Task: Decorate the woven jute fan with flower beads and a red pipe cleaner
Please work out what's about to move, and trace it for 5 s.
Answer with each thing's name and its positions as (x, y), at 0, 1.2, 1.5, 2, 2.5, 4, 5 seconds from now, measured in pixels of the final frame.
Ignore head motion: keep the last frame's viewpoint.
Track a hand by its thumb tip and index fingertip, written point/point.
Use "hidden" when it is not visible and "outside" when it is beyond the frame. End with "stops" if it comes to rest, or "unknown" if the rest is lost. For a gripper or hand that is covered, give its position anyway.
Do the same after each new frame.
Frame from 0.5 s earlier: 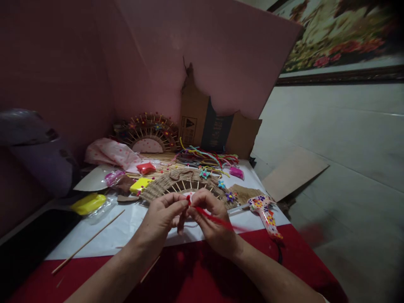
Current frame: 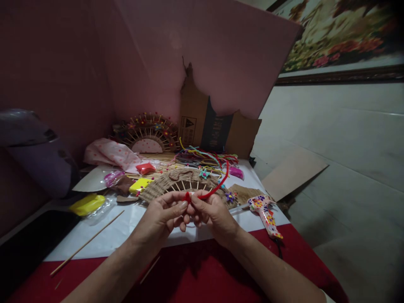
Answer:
red pipe cleaner: (211, 192) (195, 195) (192, 194) (189, 203) (193, 203) (190, 202) (192, 199)
left hand: (191, 204)/(190, 199) (193, 208)/(190, 194) (189, 208)/(194, 200) (191, 209)/(195, 205) (192, 211)/(198, 209) (191, 208)/(193, 213) (190, 205)/(194, 206)
right hand: (193, 196)/(193, 204) (189, 206)/(189, 206) (193, 204)/(196, 206) (198, 200)/(198, 205) (195, 199)/(197, 203) (192, 204)/(190, 203) (194, 199)/(194, 199)

